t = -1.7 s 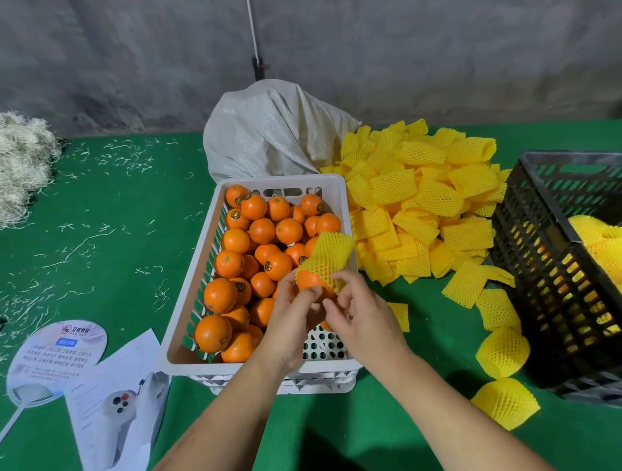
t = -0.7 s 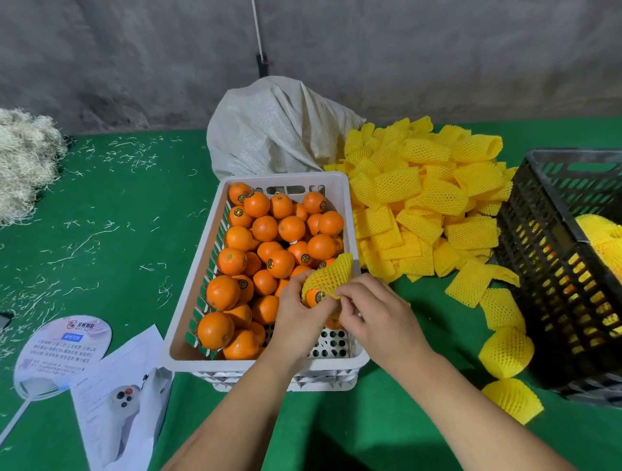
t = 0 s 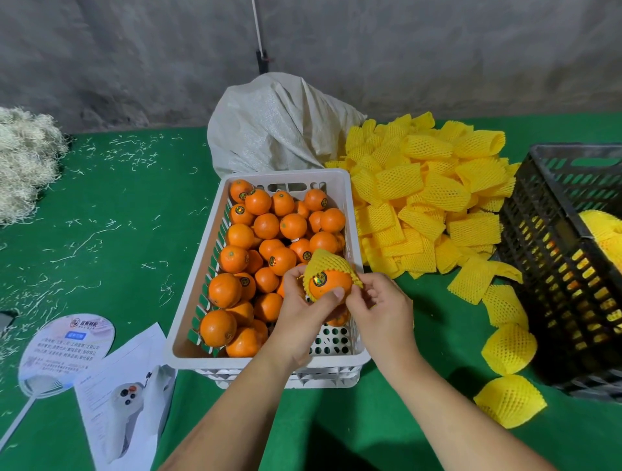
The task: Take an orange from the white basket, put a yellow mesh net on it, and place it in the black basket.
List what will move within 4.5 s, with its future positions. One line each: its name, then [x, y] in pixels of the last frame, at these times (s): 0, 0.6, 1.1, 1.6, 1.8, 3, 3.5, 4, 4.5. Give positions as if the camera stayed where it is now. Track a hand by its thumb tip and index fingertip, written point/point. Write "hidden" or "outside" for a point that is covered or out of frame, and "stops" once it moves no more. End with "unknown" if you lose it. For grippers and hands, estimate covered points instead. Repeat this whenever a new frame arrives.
orange: [330, 285] [330, 285] [327, 274] [361, 293] [430, 254] outside outside outside hidden
yellow mesh net: [328, 266] [332, 269] [327, 271] [360, 291] [428, 254] outside stops
orange: [337, 316] [337, 316] [337, 316] [337, 316] [337, 316] [334, 309] [334, 323] [329, 270] [360, 317]
yellow mesh net: [406, 312] [406, 312] [406, 312] [406, 312] [406, 312] [385, 313] [395, 282] [399, 263] [362, 263]
left hand: [345, 291]/[317, 268] [340, 292]/[321, 274] [341, 294]/[304, 264] [329, 279]/[332, 269] [321, 277]/[321, 269] [335, 316]/[326, 281] [333, 335]/[340, 292] [337, 266]/[336, 251] [373, 336]/[367, 293]
right hand: [350, 288]/[348, 278] [349, 289]/[348, 284] [329, 268]/[342, 248] [349, 271]/[352, 259] [410, 240]/[424, 220] [397, 348]/[387, 334] [392, 299]/[397, 270] [397, 277]/[406, 249] [374, 263]/[372, 265]

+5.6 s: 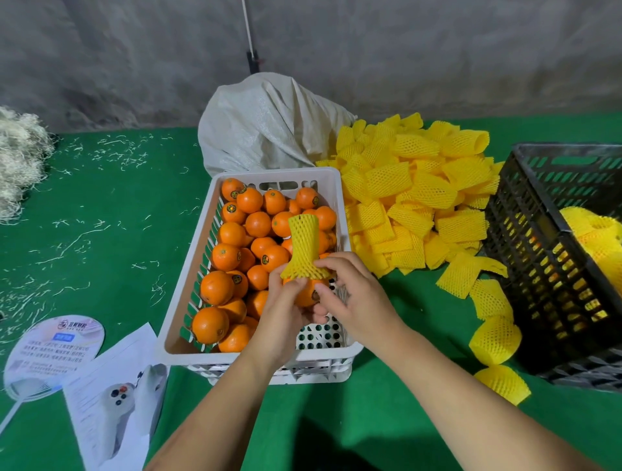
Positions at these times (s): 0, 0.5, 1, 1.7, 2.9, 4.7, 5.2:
orange: [306, 289] [309, 280] [324, 277] [340, 272] [344, 268] [553, 219] outside
yellow mesh net: [304, 249] [326, 249] [333, 251] [329, 259] [340, 260] [557, 216] outside
left hand: [309, 280]/[306, 264] [320, 273]/[314, 265] [299, 271]/[311, 255] [318, 284]/[313, 272] [316, 286]/[319, 279] unknown
right hand: [317, 284]/[315, 263] [337, 272]/[333, 266] [308, 295]/[333, 250] [324, 277]/[339, 247] [327, 278]/[357, 244] [526, 234]/[581, 199] [556, 256]/[606, 212]

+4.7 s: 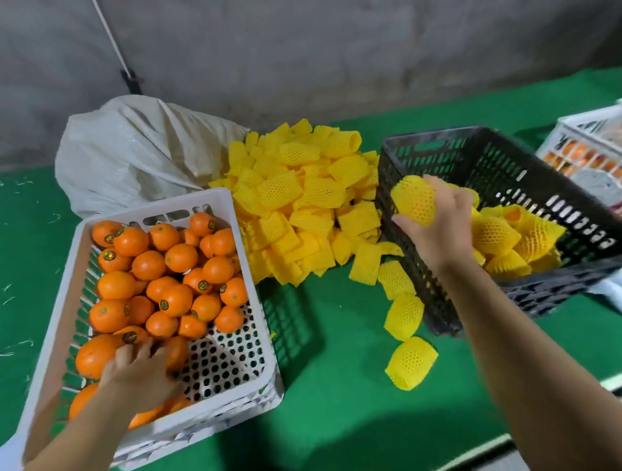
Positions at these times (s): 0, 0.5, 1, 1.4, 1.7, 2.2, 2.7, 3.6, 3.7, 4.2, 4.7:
orange: [416, 201] [498, 219] [498, 219] [498, 219] [498, 219] [498, 219] hidden hidden hidden hidden hidden
yellow mesh net: [416, 199] [494, 220] [494, 220] [494, 220] [494, 220] [494, 220] [494, 220] hidden hidden hidden hidden
orange: hidden hidden [192, 357] [231, 321] [245, 332] [235, 330] [209, 328] [200, 323] [207, 320] [202, 321] [223, 309]
yellow mesh net: [404, 316] [404, 316] [390, 318] [346, 295] [255, 278] [217, 281] [209, 296] [189, 290] [197, 286] [193, 292] [217, 298]
right hand: [394, 220]/[426, 182] [424, 233]/[448, 189] [384, 328]/[393, 290] [358, 298]/[351, 283] [270, 291]/[274, 276] [233, 297]/[228, 292] [226, 330]/[224, 323] [228, 302]/[222, 291] [239, 297]/[227, 285] [236, 316]/[230, 308] [210, 338]/[234, 277]

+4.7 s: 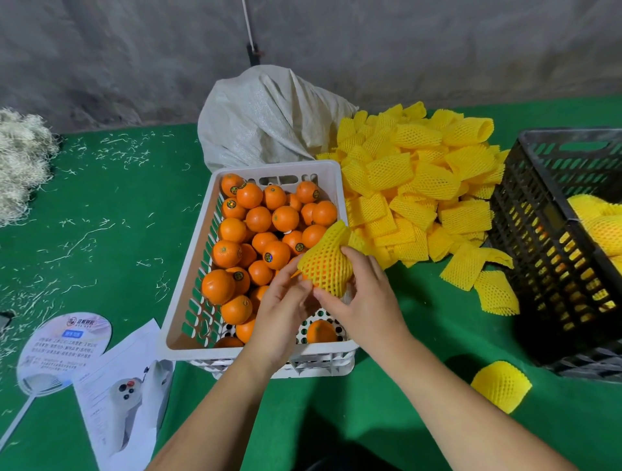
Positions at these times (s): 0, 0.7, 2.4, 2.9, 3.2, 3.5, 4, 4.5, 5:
orange: [324, 271] [349, 267] outside [621, 213] [611, 228] stops
yellow mesh net: [329, 258] [343, 259] outside [609, 228] stops
orange: [218, 286] [218, 286] hidden hidden hidden [219, 323] [292, 280] [320, 290] [326, 295]
yellow mesh net: [464, 267] [464, 267] [464, 267] [464, 267] [464, 267] [460, 268] [410, 255] [337, 262] [342, 255]
left hand: [311, 277]/[310, 256] [319, 288]/[322, 278] unknown
right hand: [317, 292]/[345, 244] [329, 282]/[362, 240] [604, 185]/outside [556, 241]/[600, 198] [483, 275]/[478, 240] [470, 287]/[468, 275] [426, 252]/[436, 234] [337, 275]/[342, 252] [340, 273]/[337, 270]

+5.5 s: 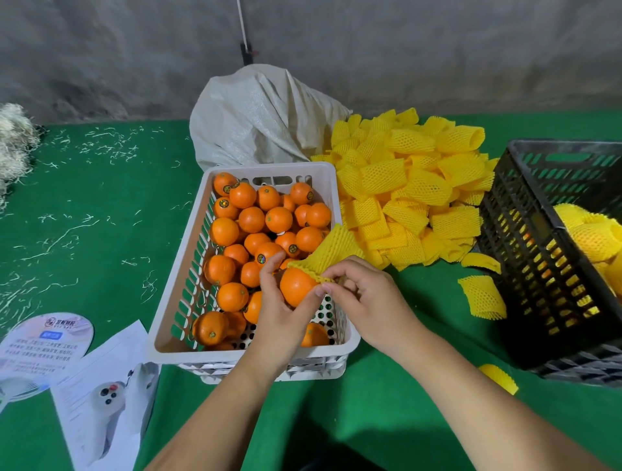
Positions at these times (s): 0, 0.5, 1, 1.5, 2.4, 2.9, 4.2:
orange: [299, 286] [305, 281] [294, 282] [325, 277] [337, 268] [330, 276] [334, 276]
yellow mesh net: [330, 253] [331, 251] [316, 257] [326, 255] [324, 252] [306, 265] [332, 255]
left hand: [323, 285]/[289, 252] [318, 289]/[302, 261] [308, 288]/[292, 258] [305, 274]/[307, 262] [310, 279]/[310, 273] [288, 275]/[296, 278] [315, 290]/[313, 284]
right hand: [325, 283]/[323, 278] [327, 291]/[327, 276] [305, 303]/[315, 271] [314, 298]/[329, 255] [327, 280]/[337, 243] [322, 287]/[335, 255] [330, 277]/[340, 255]

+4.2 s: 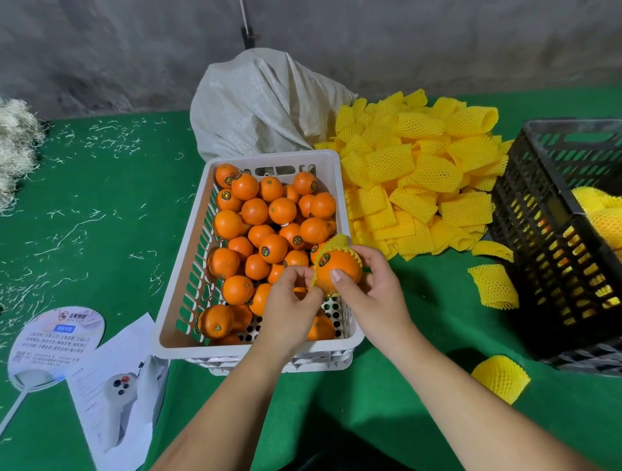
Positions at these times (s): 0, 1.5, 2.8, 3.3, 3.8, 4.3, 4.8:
orange: [338, 269] [338, 263] [457, 214] [541, 221] [616, 227] stops
yellow mesh net: [335, 248] [335, 257] [455, 212] [540, 219] [616, 226] stops
orange: hidden hidden hidden hidden [259, 288] [276, 250] [291, 270]
yellow mesh net: [435, 173] [435, 173] [435, 173] [435, 173] [435, 173] [415, 177] [338, 256]
left hand: [319, 284]/[317, 277] [321, 287]/[326, 277] [309, 271]/[304, 251] unknown
right hand: [333, 272]/[344, 247] [332, 283]/[348, 238] [457, 217]/[482, 194] [584, 227]/outside [439, 215]/[435, 186] [416, 191]/[414, 175] [345, 259]/[344, 220]

